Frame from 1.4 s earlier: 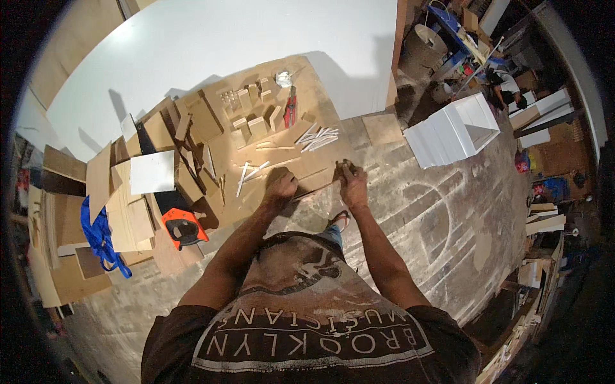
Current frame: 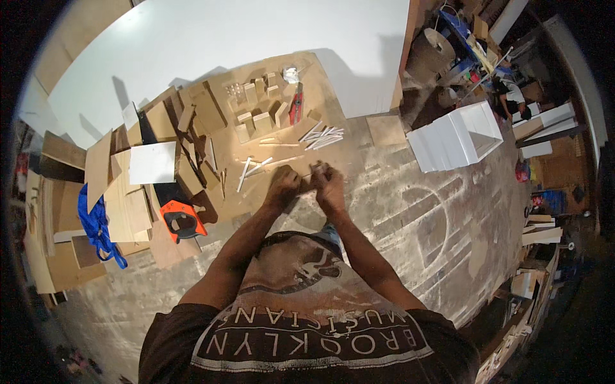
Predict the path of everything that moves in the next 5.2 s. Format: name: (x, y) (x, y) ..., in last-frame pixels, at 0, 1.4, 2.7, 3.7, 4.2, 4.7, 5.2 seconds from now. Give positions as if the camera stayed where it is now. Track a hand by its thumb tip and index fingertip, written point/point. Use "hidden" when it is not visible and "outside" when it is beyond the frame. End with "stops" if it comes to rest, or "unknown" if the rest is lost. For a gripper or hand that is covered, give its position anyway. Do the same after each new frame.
small wooden hand plane: (317, 173) (320, 170) (337, 163) stops
thin wooden stick: (305, 177) (305, 173) (312, 171) (299, 181) (299, 186) (291, 169) (311, 167)
short thin wooden stick: hidden hidden hidden hidden hidden (315, 168) (266, 179)
left hand: (295, 185)/(294, 181) (293, 182)/(292, 178) (293, 182)/(293, 179) (295, 189)/(293, 182) (300, 187)/(296, 186) (296, 170)/(294, 165) (305, 171)/(305, 169)
right hand: (321, 180)/(316, 165) (318, 180)/(316, 163) (336, 173)/(334, 158) (311, 183)/(307, 178) (305, 185)/(307, 183) (321, 160)/(316, 161) (338, 176)/(341, 158)

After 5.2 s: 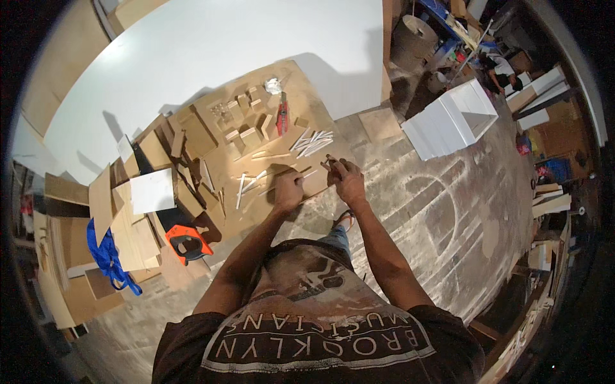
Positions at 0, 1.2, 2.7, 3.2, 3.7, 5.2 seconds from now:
small wooden hand plane: (333, 167) (313, 174) (309, 178) (314, 177) stops
left hand: (302, 179)/(301, 178) (305, 186)/(298, 185) (301, 188)/(298, 182) (302, 186)/(298, 184) (302, 186)/(298, 182) (296, 200)/(297, 190)
right hand: (336, 179)/(336, 162) (312, 188)/(305, 172) (312, 187)/(308, 172) (313, 190)/(309, 172) (318, 185)/(315, 169) (317, 186)/(309, 168)

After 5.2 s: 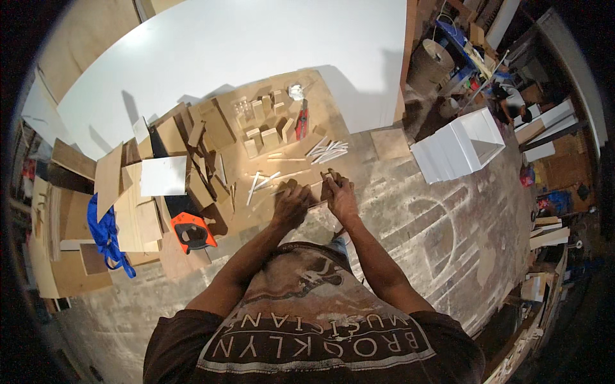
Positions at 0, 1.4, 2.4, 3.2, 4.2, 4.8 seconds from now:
left hand: (306, 205)/(308, 195) (310, 190)/(308, 187) (315, 191)/(309, 186) (315, 190)/(309, 184) (314, 195)/(310, 188) (311, 194)/(308, 191)

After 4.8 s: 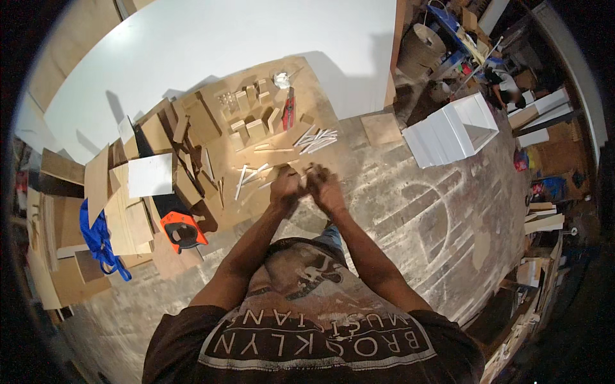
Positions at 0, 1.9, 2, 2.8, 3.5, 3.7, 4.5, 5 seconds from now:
small wooden hand plane: (313, 176) (332, 168) (328, 168) (351, 188) (328, 175) (322, 175) (331, 166) (338, 168)
thin wooden stick: (302, 176) (315, 173) (312, 173) (313, 173) (314, 173) (314, 169) (315, 170) (319, 170)
left hand: (301, 185)/(297, 182) (305, 177)/(303, 175) (305, 177)/(303, 176) (312, 172)/(319, 167) (309, 175)/(308, 176) (312, 177)/(311, 178) (310, 180)/(307, 172) (307, 179)/(308, 177)
right hand: (312, 187)/(307, 171) (331, 181)/(327, 165) (330, 182)/(326, 166) (348, 198)/(353, 182) (328, 186)/(327, 168) (323, 186)/(319, 170) (330, 178)/(328, 159) (340, 180)/(339, 163)

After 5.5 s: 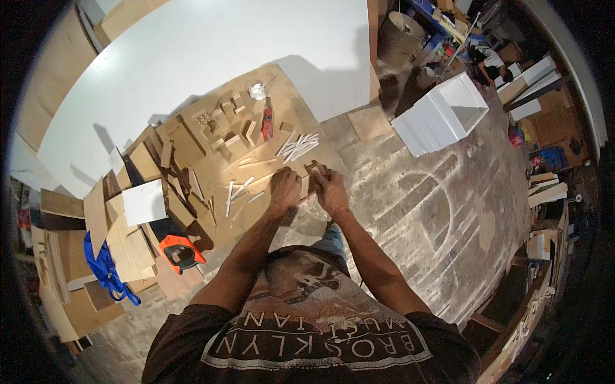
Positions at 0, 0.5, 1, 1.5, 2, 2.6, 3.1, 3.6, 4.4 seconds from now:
small wooden hand plane: (315, 173) (309, 177) (310, 179) (344, 186) (336, 193) (342, 199) (340, 202) (320, 178) (325, 174)
thin wooden stick: (304, 177) (299, 178) (299, 176) (297, 143) hidden hidden hidden hidden hidden
short thin wooden stick: (256, 197) (256, 197) (256, 197) (256, 197) (256, 197) (261, 189) (280, 183) (311, 177) (308, 179)
left hand: (296, 186)/(295, 182) (303, 189)/(297, 179) (302, 196)/(299, 182) (293, 160)/(291, 155) (252, 204)/(253, 192) (257, 193)/(257, 187) (279, 186)/(278, 181) (310, 179)/(310, 177) (304, 185)/(302, 185)
right hand: (319, 188)/(317, 170) (312, 192)/(308, 174) (310, 192)/(304, 174) (342, 195)/(342, 178) (335, 203)/(338, 189) (337, 207)/(343, 194) (338, 210)/(343, 197) (320, 191)/(321, 174) (323, 185)/(320, 171)

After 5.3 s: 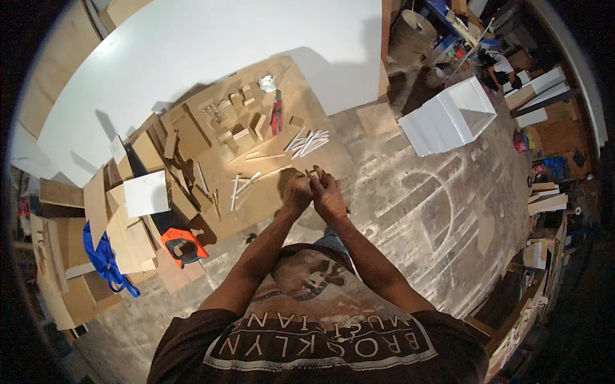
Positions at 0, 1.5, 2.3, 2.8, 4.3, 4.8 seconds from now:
small wooden hand plane: (315, 178) (323, 178) (329, 172) (328, 175) (327, 178) (328, 180)
right hand: (313, 190)/(308, 172) (324, 192)/(319, 173) (335, 186)/(331, 171) (331, 189)/(326, 171) stops

